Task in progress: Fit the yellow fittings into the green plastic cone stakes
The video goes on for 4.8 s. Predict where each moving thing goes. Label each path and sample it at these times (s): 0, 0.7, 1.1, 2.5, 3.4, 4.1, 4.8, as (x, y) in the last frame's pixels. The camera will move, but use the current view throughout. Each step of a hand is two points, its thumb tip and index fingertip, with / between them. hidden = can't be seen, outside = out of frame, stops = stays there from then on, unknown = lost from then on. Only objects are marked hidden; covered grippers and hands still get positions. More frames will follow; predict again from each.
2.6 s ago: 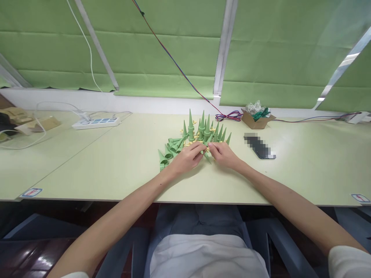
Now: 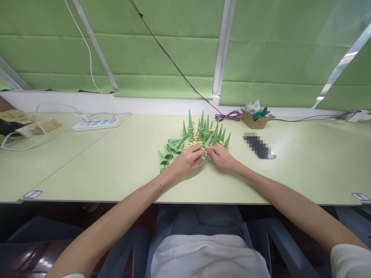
green plastic cone stake: (203, 149) (203, 149) (203, 149) (202, 144) (209, 140) (209, 140) (216, 133)
left hand: (203, 156)/(204, 159) (203, 157)/(204, 160) (203, 156)/(204, 160) (206, 152)/(204, 148) (203, 151)/(206, 145) (200, 147)/(203, 147) (198, 148)/(200, 145)
right hand: (204, 146)/(213, 157) (204, 147)/(212, 159) (203, 147)/(213, 159) (207, 144)/(207, 148) (214, 143)/(219, 145) (213, 145)/(220, 148) (219, 133)/(222, 138)

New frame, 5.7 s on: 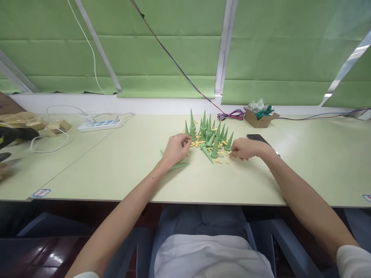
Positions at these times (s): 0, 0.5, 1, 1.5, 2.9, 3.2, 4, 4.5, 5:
green plastic cone stake: hidden (185, 140) (187, 145) (189, 143) (195, 140) (193, 138) (188, 136) (188, 140) (188, 140)
left hand: (189, 142)/(192, 142) (185, 146)/(182, 149) (189, 151)/(185, 150) (191, 147)/(189, 145) (197, 146)/(196, 142) (198, 146)/(193, 147) (197, 140)/(187, 146) (198, 145)/(187, 150) (198, 145)/(190, 151)
right hand: (232, 156)/(241, 159) (226, 164)/(238, 166) (227, 167)/(238, 167) (226, 163)/(236, 164) (200, 162)/(196, 159) (201, 161)/(198, 160) (199, 163)/(199, 161) (201, 160)/(202, 163) (199, 165)/(201, 164)

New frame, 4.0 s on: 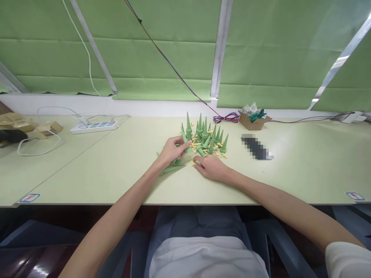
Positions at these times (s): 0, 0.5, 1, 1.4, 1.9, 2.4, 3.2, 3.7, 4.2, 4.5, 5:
green plastic cone stake: (184, 138) (185, 142) (185, 143) (187, 144) (190, 145) (191, 146) (192, 147) (190, 147) (191, 147) (192, 148) (194, 153)
small yellow fitting: (194, 164) (196, 165) (197, 166) (197, 158) (198, 155) (198, 155) (200, 152) (198, 154) (198, 156) (198, 155) hidden
left hand: (193, 142)/(184, 148) (194, 147)/(184, 153) (195, 147)/(187, 153) (198, 149)/(191, 153) (200, 150)/(192, 155) (200, 148)/(195, 154) (202, 148)/(199, 153) (199, 144)/(194, 150) (200, 147)/(196, 152) (201, 147)/(197, 154) (199, 143)/(197, 154)
right hand: (195, 165)/(196, 163) (197, 162)/(198, 165) (196, 167)/(197, 166) (198, 159)/(198, 160) (199, 156)/(199, 158) (199, 156)/(199, 159) (200, 153)/(203, 160) (197, 154)/(197, 157) (197, 157)/(201, 163) (199, 156)/(204, 164) (198, 153)/(205, 164)

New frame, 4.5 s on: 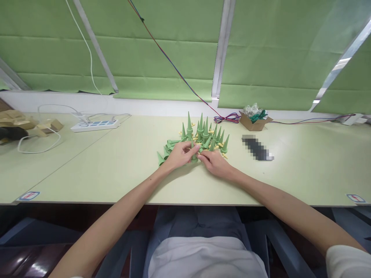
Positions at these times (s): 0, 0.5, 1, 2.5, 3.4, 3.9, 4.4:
green plastic cone stake: (193, 148) (195, 153) (197, 149) (200, 145) (198, 153) (199, 145) (201, 143)
small yellow fitting: (199, 155) hidden hidden hidden (203, 150) (204, 150) (205, 146)
left hand: (202, 147)/(197, 154) (199, 143)/(198, 154) (195, 137)/(196, 147) (203, 152)/(199, 147) (201, 145)/(197, 156) (204, 152)/(202, 153) (197, 140)/(194, 157)
right hand: (199, 156)/(204, 164) (199, 153)/(205, 164) (203, 148)/(204, 158) (207, 143)/(209, 155) (204, 147)/(209, 158) (205, 145)/(210, 160) (207, 144)/(208, 154)

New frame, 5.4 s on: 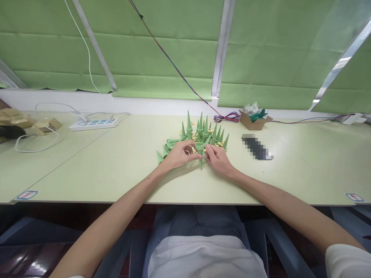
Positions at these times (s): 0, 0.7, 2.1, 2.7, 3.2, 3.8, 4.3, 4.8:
left hand: (204, 158)/(196, 153) (201, 145)/(198, 157) (196, 138)/(193, 154) (201, 147)/(193, 159) (204, 156)/(195, 156) (204, 151)/(195, 151) (201, 143)/(200, 157) (203, 151)/(197, 155)

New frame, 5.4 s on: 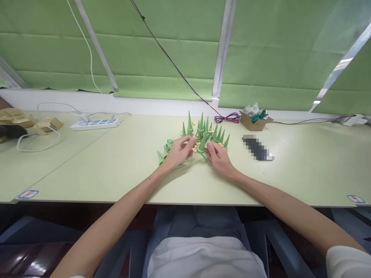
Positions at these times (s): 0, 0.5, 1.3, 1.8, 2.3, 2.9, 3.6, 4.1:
left hand: (198, 138)/(196, 148) (201, 145)/(194, 159) (203, 151)/(196, 152) (200, 141)/(202, 155) (204, 152)/(200, 156) (198, 139)/(196, 150) (201, 143)/(196, 158) (206, 156)/(195, 156)

